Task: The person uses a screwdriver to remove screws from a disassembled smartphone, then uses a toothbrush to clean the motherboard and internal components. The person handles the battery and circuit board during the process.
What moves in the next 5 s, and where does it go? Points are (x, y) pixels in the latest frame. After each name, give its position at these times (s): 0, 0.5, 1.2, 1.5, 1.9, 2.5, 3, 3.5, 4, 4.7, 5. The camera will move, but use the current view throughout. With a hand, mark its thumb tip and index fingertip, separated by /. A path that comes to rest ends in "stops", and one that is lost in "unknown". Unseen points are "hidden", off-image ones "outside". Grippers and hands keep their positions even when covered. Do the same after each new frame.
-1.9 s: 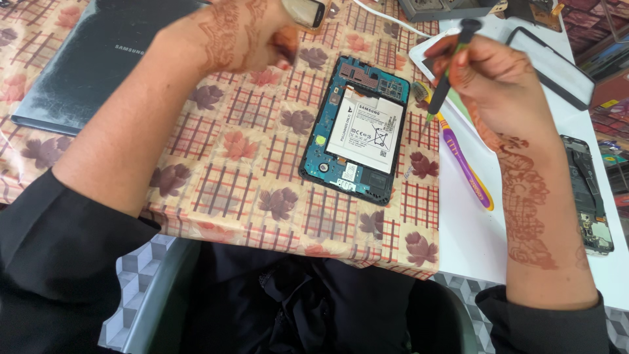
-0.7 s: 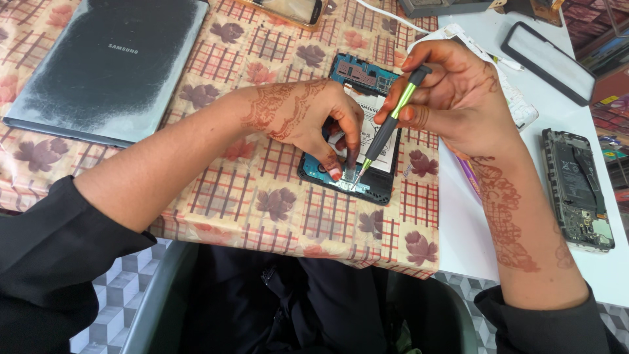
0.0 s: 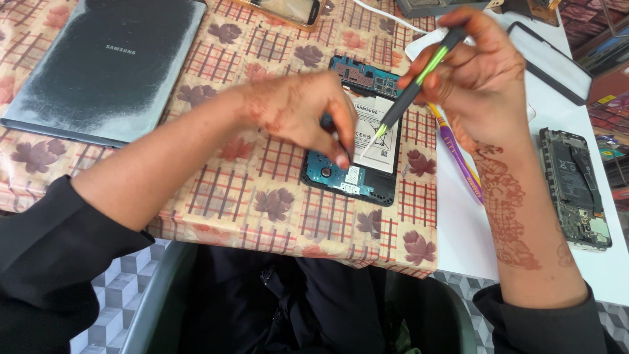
green and black screwdriver: (413, 88) (454, 36) (447, 43) (444, 36) (432, 27) (429, 26) (419, 26) (410, 14) (416, 17) (413, 18) (418, 20)
left hand: (340, 168)/(347, 157) (279, 71)/(288, 40) (324, 129)/(346, 37) (326, 133)/(346, 41) (325, 138)/(347, 45) (326, 137)/(343, 45) (328, 138)/(344, 50) (324, 143)/(338, 70) (325, 141)/(340, 49) (309, 137)/(326, 43) (299, 132)/(319, 43)
right hand: (424, 72)/(443, 18) (459, 35)/outside (450, 36)/outside (422, 53)/outside (410, 42)/outside (408, 45)/outside (406, 35)/outside (399, 35)/outside (409, 29)/outside (412, 28)/outside (406, 24)/outside

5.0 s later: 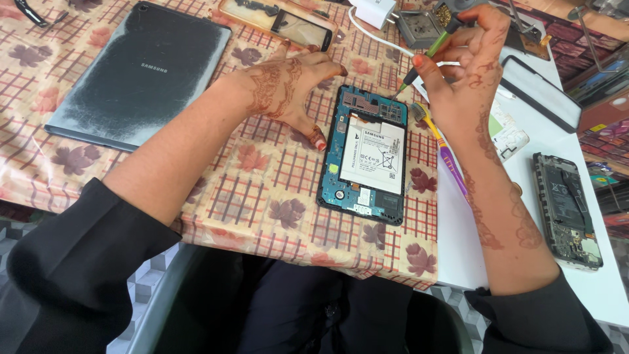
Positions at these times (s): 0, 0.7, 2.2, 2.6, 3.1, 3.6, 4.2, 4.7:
green and black screwdriver: (429, 55) (420, 52) (418, 54) (418, 55) (421, 53) (420, 55) (415, 51) (422, 53)
left hand: (315, 149)/(337, 70) (313, 152)/(342, 81) (307, 155)/(337, 88) (309, 156)/(338, 83) (317, 144)/(336, 75) (320, 147)/(337, 80) (320, 150)/(337, 85) (322, 151)/(341, 85)
right hand: (417, 58)/(464, 18) (416, 63)/(455, 14) (413, 68)/(453, 13) (412, 69)/(453, 11) (412, 74)/(452, 14) (410, 75)/(450, 14) (406, 73)/(448, 15) (423, 71)/(457, 15)

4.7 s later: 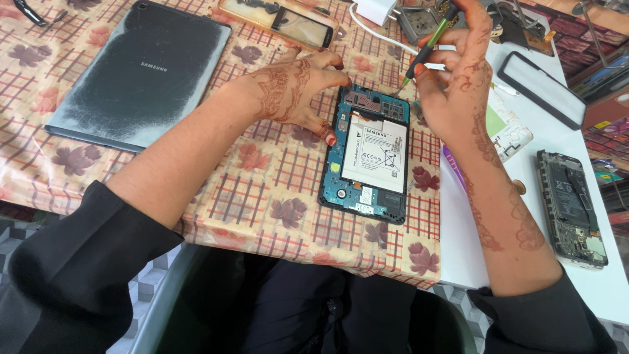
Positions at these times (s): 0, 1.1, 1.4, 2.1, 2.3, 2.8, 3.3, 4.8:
right hand: (427, 68)/(462, 11) (426, 69)/(461, 10) (427, 68)/(462, 9) (428, 69)/(465, 9) (427, 68)/(462, 10) (416, 63)/(459, 13) (415, 62)/(449, 11) (417, 71)/(463, 16)

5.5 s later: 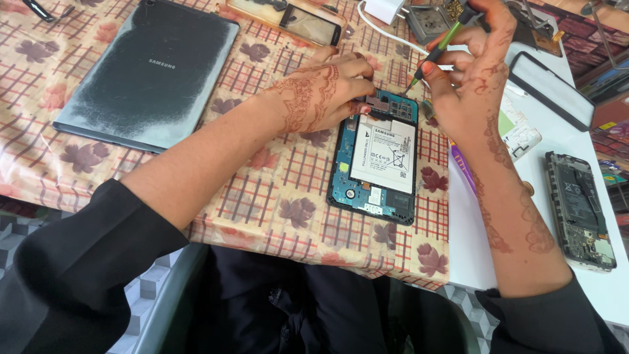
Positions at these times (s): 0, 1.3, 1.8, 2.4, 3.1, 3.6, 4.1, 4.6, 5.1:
green and black screwdriver: (437, 51) (437, 53) (438, 52) (438, 52) (437, 52) (444, 48) (442, 49) (465, 41) (476, 38)
left hand: (362, 113)/(369, 96) (357, 114)/(368, 96) (358, 115)/(367, 96) (359, 114)/(366, 96) (359, 116)/(363, 97) (361, 114)/(364, 98) (360, 111)/(364, 96) (386, 108)/(398, 88) (381, 102)/(406, 91)
right hand: (430, 66)/(477, 13) (432, 68)/(475, 16) (431, 67)/(472, 16) (432, 68)/(475, 16) (426, 66)/(474, 14) (434, 64)/(487, 11) (433, 63)/(483, 12) (454, 56)/(527, 6) (464, 55)/(547, 4)

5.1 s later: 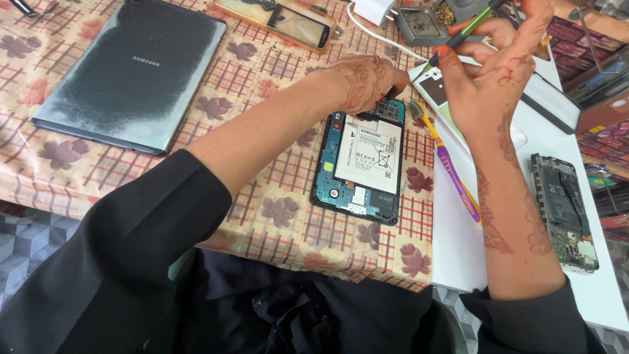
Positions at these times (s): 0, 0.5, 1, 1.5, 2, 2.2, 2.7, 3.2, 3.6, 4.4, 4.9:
green and black screwdriver: (458, 37) (461, 37) (453, 37) (449, 38) (448, 39) (441, 43) (401, 59) (403, 60) (397, 54) (384, 52) (378, 49)
left hand: (367, 101)/(392, 90) (383, 96)/(396, 79) (381, 102)/(394, 78) (378, 103)/(390, 75) (372, 93)/(392, 79) (358, 80)/(362, 69) (319, 70)/(311, 68) (310, 63)/(302, 66) (302, 79)/(304, 67) (332, 102)/(342, 78) (332, 108)/(344, 84)
right hand: (447, 55)/(527, 4) (454, 57)/(526, 7) (446, 61)/(524, 6) (442, 61)/(520, 8) (441, 62)/(520, 3) (430, 54)/(503, 10) (391, 70)/(441, 44) (392, 69)/(443, 39) (387, 66)/(438, 28) (378, 57)/(418, 19) (366, 66)/(408, 12)

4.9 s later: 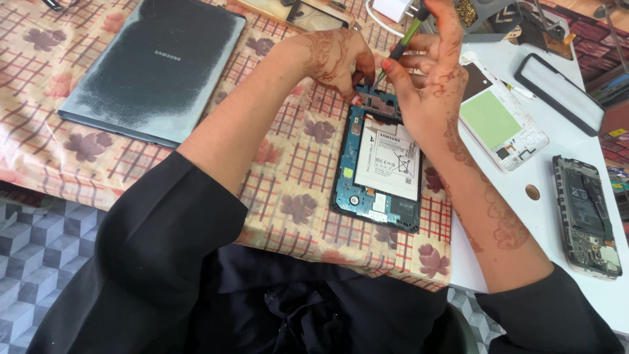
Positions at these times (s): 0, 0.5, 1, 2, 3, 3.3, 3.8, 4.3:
green and black screwdriver: (402, 46) (403, 54) (405, 58) (414, 53) (406, 57) stops
left hand: (350, 106)/(362, 82) (351, 112)/(365, 89) (350, 114)/(364, 90) (362, 102)/(374, 88) (319, 87)/(325, 63) (325, 91)/(315, 72) (354, 88)/(359, 76) (347, 93)/(366, 87)
right hand: (388, 64)/(435, 10) (388, 64)/(436, 18) (387, 70)/(444, 17) (402, 69)/(460, 19) (395, 73)/(449, 28) (391, 77)/(440, 29) (390, 71)/(453, 17) (391, 75)/(442, 27)

